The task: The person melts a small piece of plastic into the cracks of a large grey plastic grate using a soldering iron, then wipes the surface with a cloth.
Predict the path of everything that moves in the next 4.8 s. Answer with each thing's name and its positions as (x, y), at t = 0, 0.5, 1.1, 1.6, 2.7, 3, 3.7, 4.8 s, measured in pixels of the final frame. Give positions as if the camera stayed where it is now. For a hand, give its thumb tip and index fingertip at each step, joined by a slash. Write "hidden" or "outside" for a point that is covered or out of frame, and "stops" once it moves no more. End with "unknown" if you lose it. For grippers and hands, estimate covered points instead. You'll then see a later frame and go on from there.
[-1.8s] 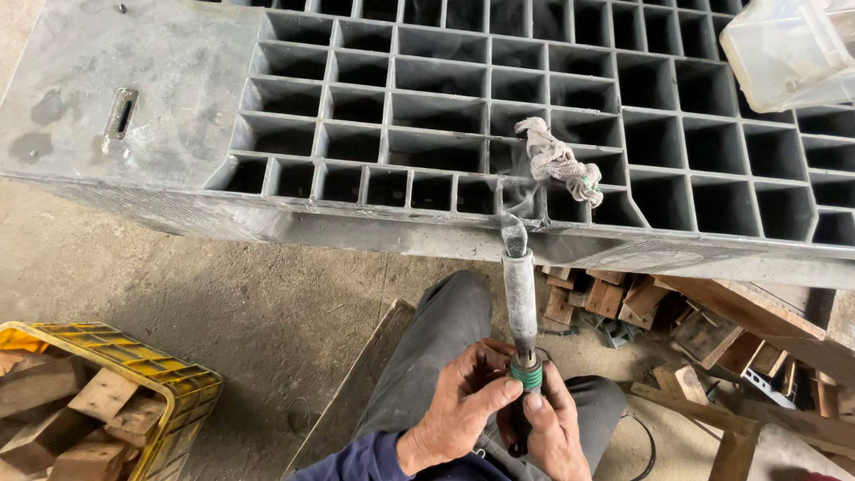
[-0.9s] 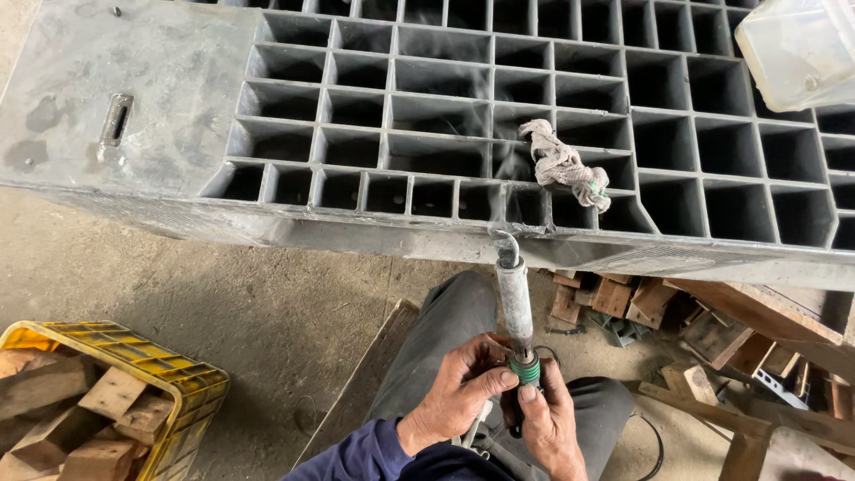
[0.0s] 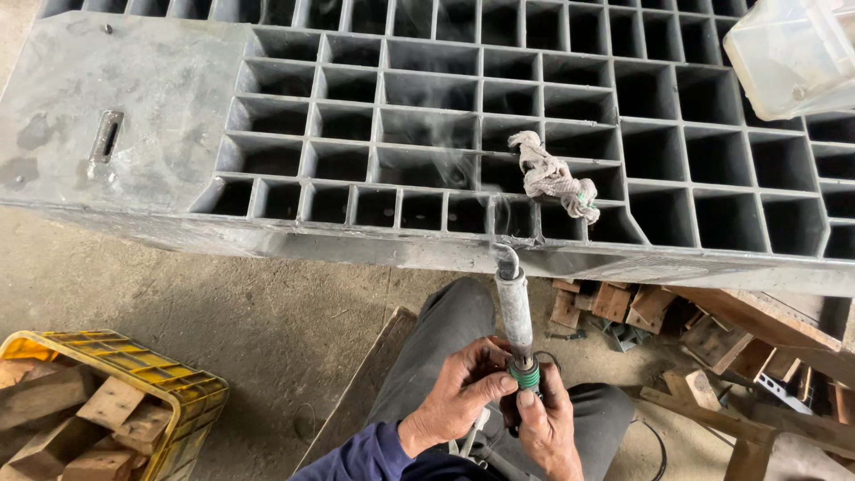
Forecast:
soldering iron with green grip: (520, 339) (523, 337) (527, 342) (529, 343) (524, 351) (501, 347) (500, 352) (488, 349)
left hand: (512, 379)/(515, 370) (518, 377)/(518, 365) (522, 379)/(523, 369) (524, 379)/(523, 370) (522, 386)/(518, 375) (508, 395)/(498, 381) (502, 398)/(493, 385) (497, 392)/(490, 380)
right hand: (525, 391)/(518, 377) (528, 390)/(522, 377) (533, 391)/(526, 375) (534, 392)/(529, 375) (525, 399)/(517, 377) (498, 409)/(495, 371) (486, 413)/(483, 386) (487, 402)/(479, 385)

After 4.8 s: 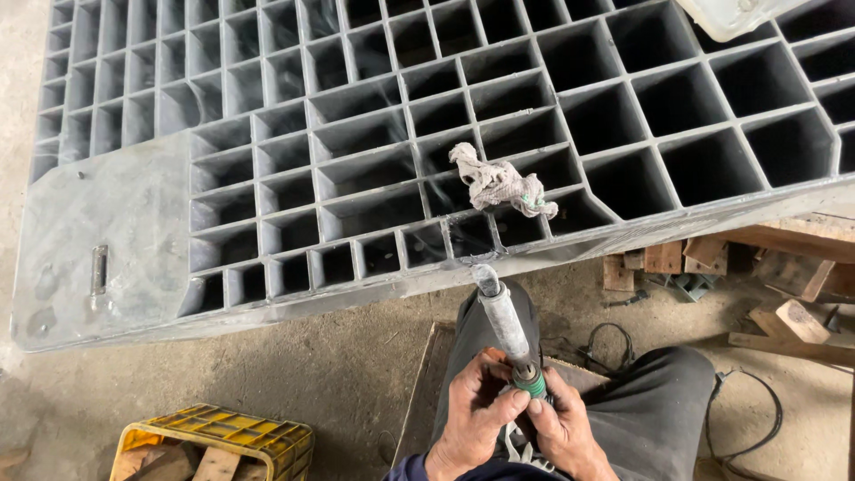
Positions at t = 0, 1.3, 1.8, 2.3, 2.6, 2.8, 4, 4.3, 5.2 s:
soldering iron with green grip: (516, 347) (515, 347) (520, 342) (525, 343) (526, 342) (526, 342) (554, 350) (545, 345) (543, 339)
left hand: (523, 393)/(516, 381) (524, 389)/(517, 377) (525, 380)/(522, 370) (529, 376)/(526, 365) (530, 377)/(524, 366) (530, 377)/(525, 366) (549, 402)/(538, 385) (545, 394)/(537, 380) (539, 379)/(536, 366)
right hand: (530, 399)/(522, 382) (531, 395)/(521, 374) (533, 388)/(531, 357) (536, 386)/(532, 354) (536, 387)/(531, 356) (536, 386)/(531, 358) (560, 415)/(557, 384) (557, 399)/(549, 376) (557, 382)/(552, 369)

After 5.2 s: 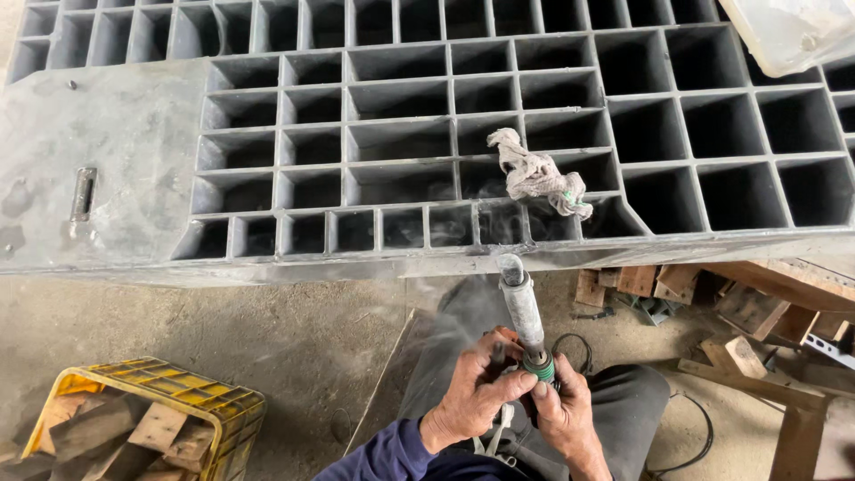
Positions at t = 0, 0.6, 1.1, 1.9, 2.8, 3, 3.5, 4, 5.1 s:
soldering iron with green grip: (530, 338) (520, 337) (595, 369) (546, 366) (544, 361) (542, 361) (563, 372) (548, 368) (560, 373)
crumpled greyish-white cloth: (538, 175) (538, 175) (538, 175) (538, 175) (538, 175) (538, 175) (538, 175) (538, 175) (569, 166)
left hand: (529, 376)/(525, 363) (516, 383)/(516, 371) (581, 436)/(616, 414) (543, 464)/(561, 433) (545, 455)/(552, 423) (545, 452)/(553, 420) (565, 459)/(570, 431) (553, 458)/(557, 425) (547, 203)/(584, 126)
right hand: (535, 382)/(530, 368) (529, 389)/(531, 371) (614, 459)/(652, 428) (549, 469)/(588, 425) (549, 472)/(585, 424) (548, 464)/(585, 424) (549, 471)/(597, 430) (547, 468)/(588, 424) (579, 456)/(609, 440)

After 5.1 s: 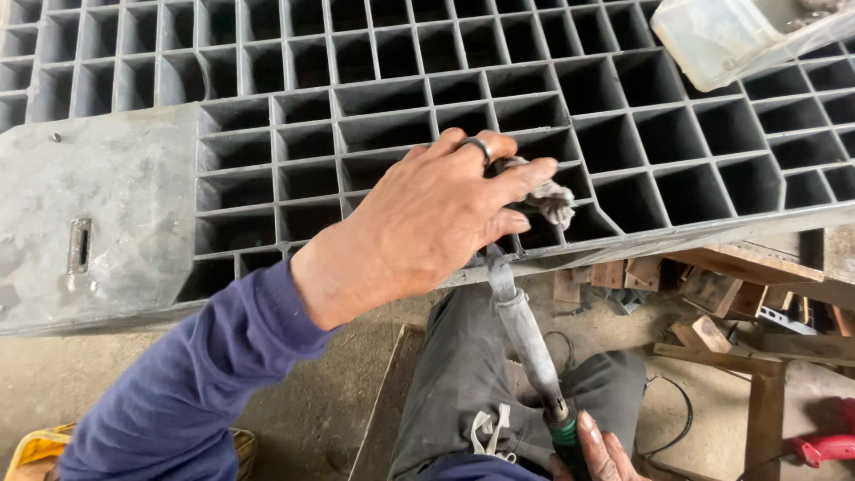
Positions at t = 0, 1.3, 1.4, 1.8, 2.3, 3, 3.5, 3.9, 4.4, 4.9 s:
soldering iron with green grip: (542, 375) (577, 368) (578, 364) (605, 356) (594, 355) (605, 346) (647, 345) (649, 338) (548, 342) (525, 330)
crumpled greyish-white cloth: (540, 191) (465, 280) (472, 264) (464, 260) (495, 252) (491, 295) (517, 298) (575, 325) (448, 337) (430, 338)
left hand: (526, 223)/(548, 159) (475, 319)/(498, 280) (480, 295)/(492, 254) (455, 274)/(461, 254) (505, 280)/(515, 260) (521, 374)/(534, 367) (492, 301)/(514, 302) (547, 319)/(568, 314) (424, 314)/(437, 289) (428, 351)/(417, 298)
right hand: (570, 451)/(594, 430) (563, 466)/(567, 409) (561, 459)/(569, 409) (585, 433)/(590, 403) (576, 435)/(582, 394) (572, 440)/(594, 391) (607, 432)/(625, 383) (610, 420)/(617, 374) (557, 434)/(548, 370) (546, 383)/(534, 342)

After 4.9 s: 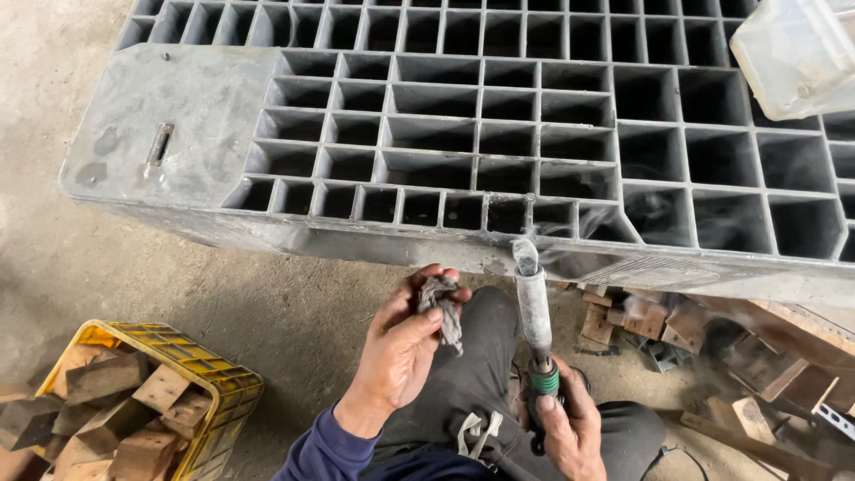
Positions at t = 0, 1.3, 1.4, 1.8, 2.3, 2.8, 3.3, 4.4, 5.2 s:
soldering iron with green grip: (538, 342) (545, 337) (547, 337) (544, 342) (536, 356) (570, 369) (583, 381) (619, 356) (619, 352)
crumpled greyish-white cloth: (440, 307) (470, 161) (473, 170) (476, 177) (486, 182) (476, 169) (473, 171) (457, 157) (461, 157)
left hand: (435, 319)/(438, 270) (465, 179)/(475, 129) (470, 185)/(479, 137) (478, 191)/(488, 148) (481, 198)/(495, 152) (474, 192)/(483, 138) (472, 194)/(479, 138) (463, 178)/(458, 118) (468, 176)/(463, 124)
right hand: (546, 398)/(545, 357) (555, 381)/(574, 345) (557, 380)/(577, 346) (550, 387)/(565, 350) (538, 400)/(549, 360) (574, 431)/(585, 388) (611, 458)/(616, 403) (665, 433)/(677, 372) (666, 422)/(675, 363)

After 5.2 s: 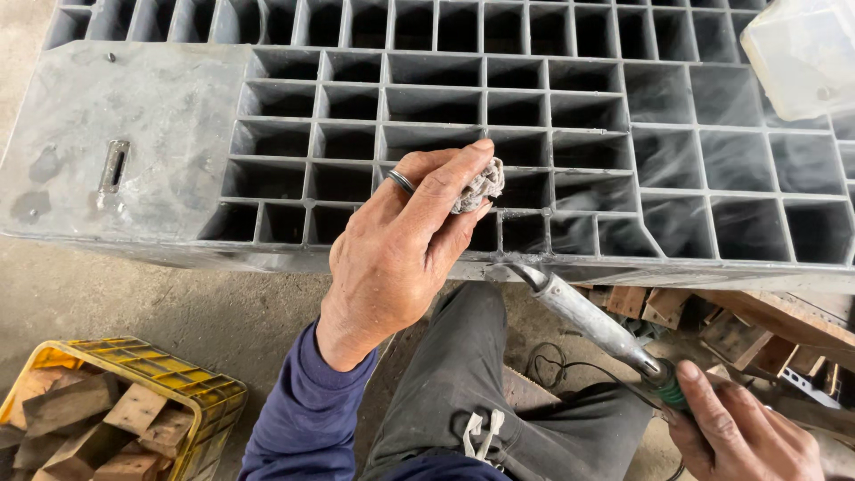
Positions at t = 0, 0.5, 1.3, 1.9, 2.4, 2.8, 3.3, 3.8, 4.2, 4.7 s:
soldering iron with green grip: (627, 349) (626, 354) (625, 353) (635, 351) (653, 379) (696, 408) (677, 422) (700, 420) (621, 385) (613, 349)
crumpled greyish-white cloth: (480, 186) (479, 188) (481, 189) (488, 188) (490, 191) (491, 197) (495, 200) (493, 203) (393, 274) (392, 326)
left hand: (486, 205)/(482, 149) (482, 209)/(482, 149) (486, 210)/(487, 149) (488, 209)/(493, 148) (492, 212)/(494, 150) (497, 222)/(498, 159) (503, 225)/(500, 160) (503, 225)/(499, 162) (405, 282)/(370, 224) (379, 321)/(382, 289)
right hand: (674, 415)/(687, 362) (670, 412)/(686, 364) (669, 411)/(687, 363) (669, 405)/(693, 358) (686, 435)/(717, 385) outside/(764, 451) outside/(760, 467) outside/(791, 466) (645, 455)/(664, 413) (647, 410)/(657, 362)

